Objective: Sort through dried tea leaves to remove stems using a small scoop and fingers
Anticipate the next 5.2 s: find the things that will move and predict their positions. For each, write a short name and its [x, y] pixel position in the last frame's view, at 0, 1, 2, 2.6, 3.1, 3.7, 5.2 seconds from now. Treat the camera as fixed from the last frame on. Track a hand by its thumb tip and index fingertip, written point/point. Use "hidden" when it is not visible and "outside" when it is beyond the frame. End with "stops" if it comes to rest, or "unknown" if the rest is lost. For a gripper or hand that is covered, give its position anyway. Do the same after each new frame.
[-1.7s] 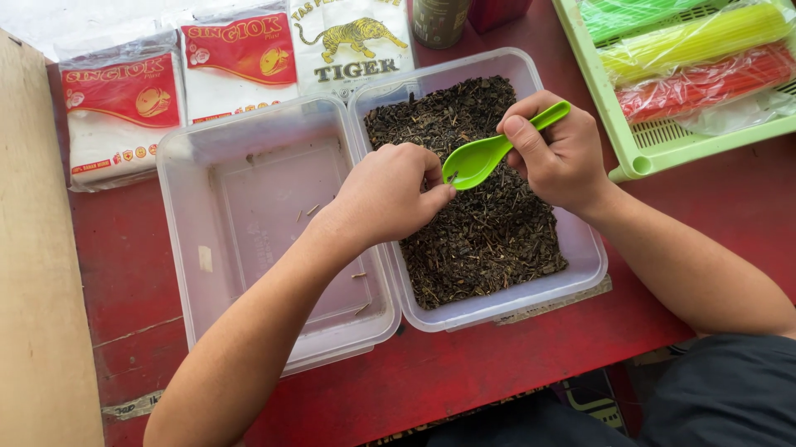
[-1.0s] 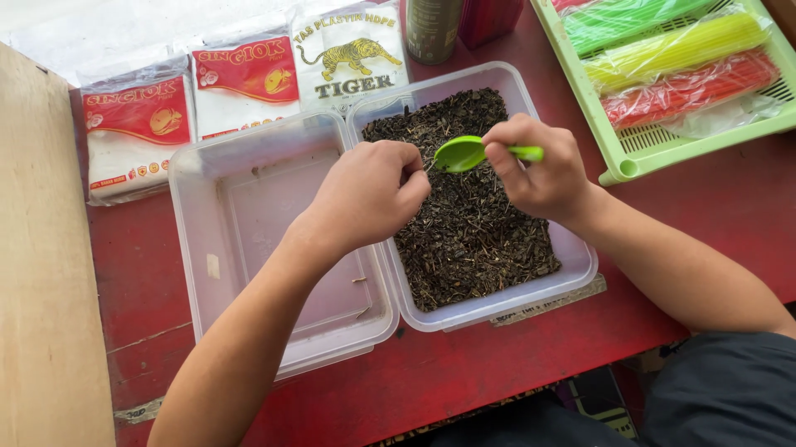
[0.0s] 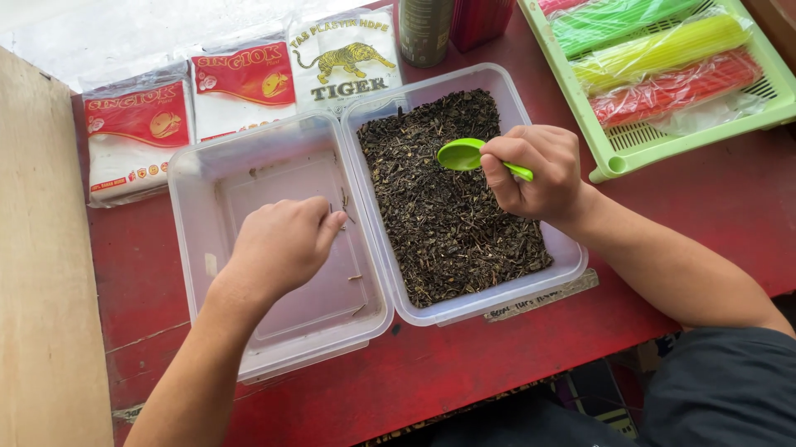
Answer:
green plastic scoop: [475, 155] [480, 165] [484, 156] [473, 162] [467, 154] [466, 145] [456, 153]
left hand: [336, 217]/[317, 234] [400, 192]/[378, 204] [402, 196]/[381, 206] [402, 193]/[381, 205] [400, 191]/[381, 203] [401, 191]/[382, 203] [406, 181]/[394, 196]
right hand: [485, 156]/[484, 156] [478, 148]/[482, 154] [487, 116]/[488, 130] [475, 135]/[477, 142] [467, 128]/[474, 138] [477, 142]/[478, 138] [467, 122]/[461, 134]

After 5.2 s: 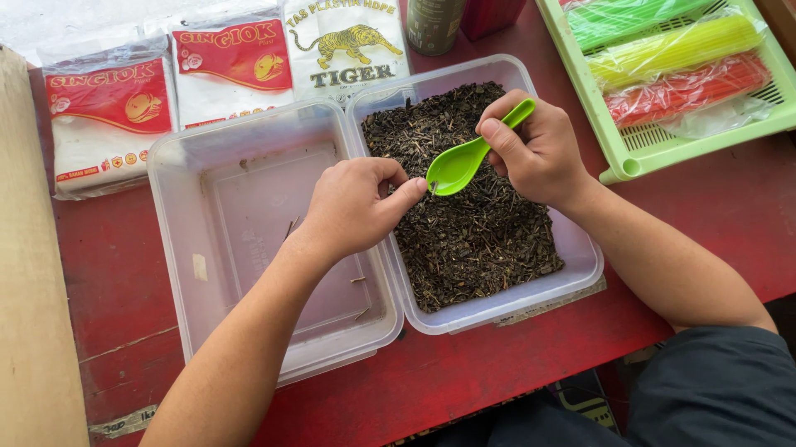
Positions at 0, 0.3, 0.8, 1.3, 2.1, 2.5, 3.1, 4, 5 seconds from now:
green plastic scoop: [474, 153] [464, 154] [462, 152] [463, 153] [465, 150] [466, 139] [471, 138] [440, 113] [457, 140]
left hand: [422, 181]/[406, 197] [433, 191]/[408, 201] [416, 185]/[408, 194] [415, 185]/[409, 195] [409, 183]/[410, 193] [404, 190]/[407, 192] [400, 179]/[407, 186] [397, 185]/[400, 187] [398, 186]/[403, 186]
right hand: [488, 120]/[481, 132] [481, 123]/[472, 135] [483, 124]/[475, 131] [479, 126]/[474, 134] [484, 127]/[480, 134] [482, 151]/[476, 142] [490, 146]/[487, 135] [469, 133]/[450, 107] [481, 131]/[463, 128]

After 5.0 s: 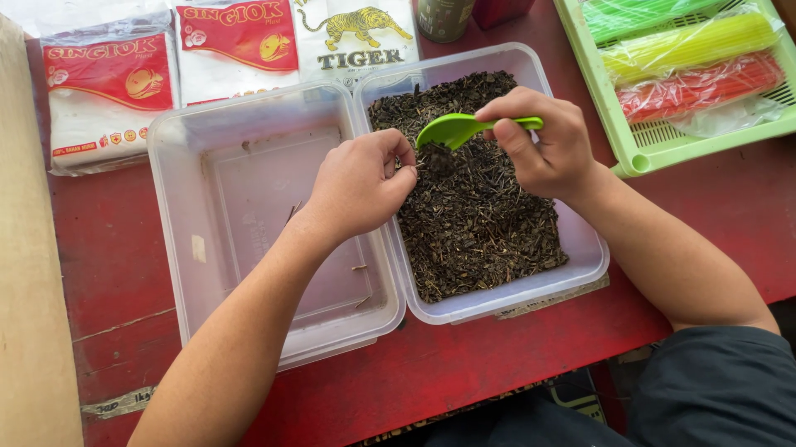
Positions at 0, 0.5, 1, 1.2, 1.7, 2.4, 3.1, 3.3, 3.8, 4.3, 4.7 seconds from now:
green plastic scoop: [469, 127] [470, 114] [470, 126] [473, 126] [478, 128] [486, 125] [487, 142] [486, 142] [481, 139] [487, 126] [484, 130]
thin pale tea stem: hidden hidden hidden hidden hidden [419, 162] [420, 167] [418, 165] [420, 168] [395, 183] [374, 196]
left hand: [406, 173]/[411, 173] [403, 173]/[408, 175] [404, 173]/[407, 175] [404, 173]/[407, 175] [404, 173]/[407, 176] [419, 165]/[406, 176] [410, 173]/[406, 178] [409, 167]/[405, 177] [409, 167]/[405, 174] [399, 150]/[392, 169] [377, 138]/[366, 166]
right hand: [495, 118]/[476, 115] [497, 114]/[485, 104] [496, 118]/[483, 114] [500, 113]/[488, 115] [506, 106]/[494, 110] [519, 97]/[508, 105] [510, 106]/[502, 120] [505, 104]/[498, 120] [502, 98]/[496, 115] [512, 87]/[506, 103] [508, 91]/[502, 106]

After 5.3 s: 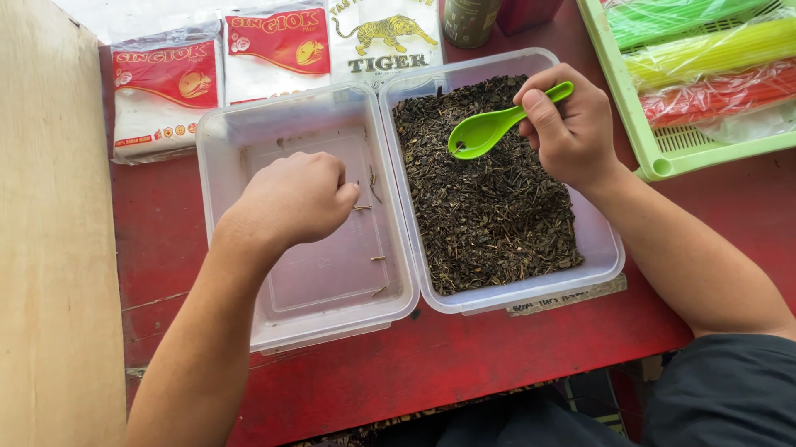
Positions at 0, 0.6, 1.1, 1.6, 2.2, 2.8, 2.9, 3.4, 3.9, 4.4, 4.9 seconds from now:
green plastic scoop: [501, 124] [503, 123] [503, 124] [508, 119] [503, 121] [502, 129] [502, 127] [521, 110] [505, 114] [493, 121] [491, 122]
short brown tea stem: hidden hidden [457, 150] [437, 151] [436, 152] hidden hidden hidden hidden hidden hidden
left hand: [344, 186]/[317, 212] [467, 151]/[433, 163] [447, 147]/[435, 162] [438, 158]/[435, 153] [437, 157]/[436, 154] [372, 164]/[358, 180] [360, 176]/[348, 191] [393, 171]/[368, 185] [421, 157]/[404, 175] [416, 141]/[404, 162] [420, 149]/[407, 166]
right hand: [529, 89]/[521, 101] [534, 93]/[524, 103] [536, 101]/[525, 107] [536, 128]/[527, 115] [524, 141]/[519, 124] [523, 140]/[515, 127] [523, 138]/[515, 128] [546, 99]/[537, 100] [521, 97]/[517, 103] [511, 106]/[505, 110] [513, 99]/[506, 104]

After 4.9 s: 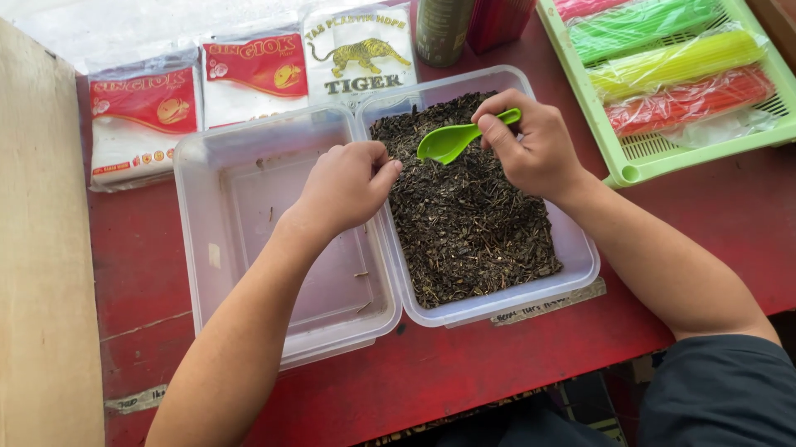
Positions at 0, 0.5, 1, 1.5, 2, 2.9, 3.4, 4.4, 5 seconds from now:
green plastic scoop: [463, 137] [465, 142] [471, 143] [468, 155] [475, 140] [470, 133] [469, 148] stops
thin brown tea stem: hidden hidden hidden hidden [420, 168] [417, 168] [418, 170] [421, 153] [335, 222]
left hand: [396, 165]/[384, 182] [408, 166]/[391, 178] [426, 165]/[404, 162] [428, 174]/[410, 177] [418, 173]/[414, 178] [417, 173]/[416, 167] [421, 177]/[418, 171] [418, 160]/[421, 161] [324, 189]/[319, 210]
right hand: [482, 114]/[476, 119] [489, 119]/[480, 124] [502, 121]/[493, 127] [491, 136]/[486, 144] [501, 124]/[493, 129] [493, 147]/[485, 137] [489, 146]/[481, 144] [490, 142]/[482, 140] [491, 150]/[482, 147]

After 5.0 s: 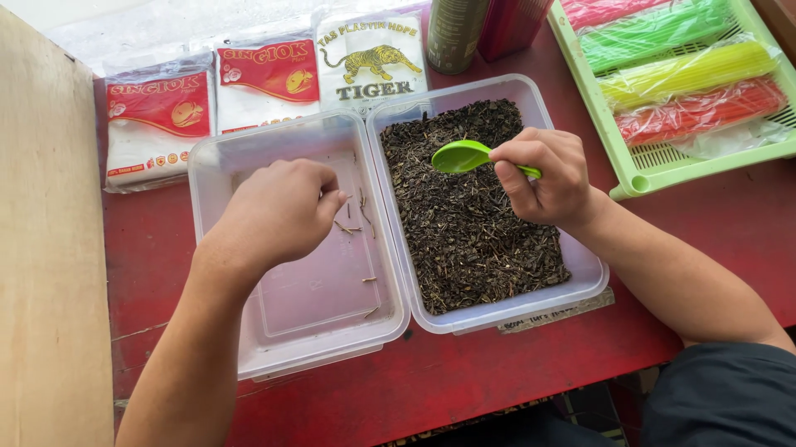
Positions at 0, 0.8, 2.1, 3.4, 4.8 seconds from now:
green plastic scoop: [476, 156] [478, 139] [463, 139] [486, 163] [470, 177]
left hand: [333, 196]/[328, 216] [364, 203]/[349, 219] [397, 201]/[388, 210] [401, 199]/[386, 208] [405, 193]/[390, 206]
right hand: [499, 160]/[490, 156] [498, 148]/[494, 141] [474, 149]/[469, 145] [511, 182]/[498, 169] [479, 161]/[474, 165]

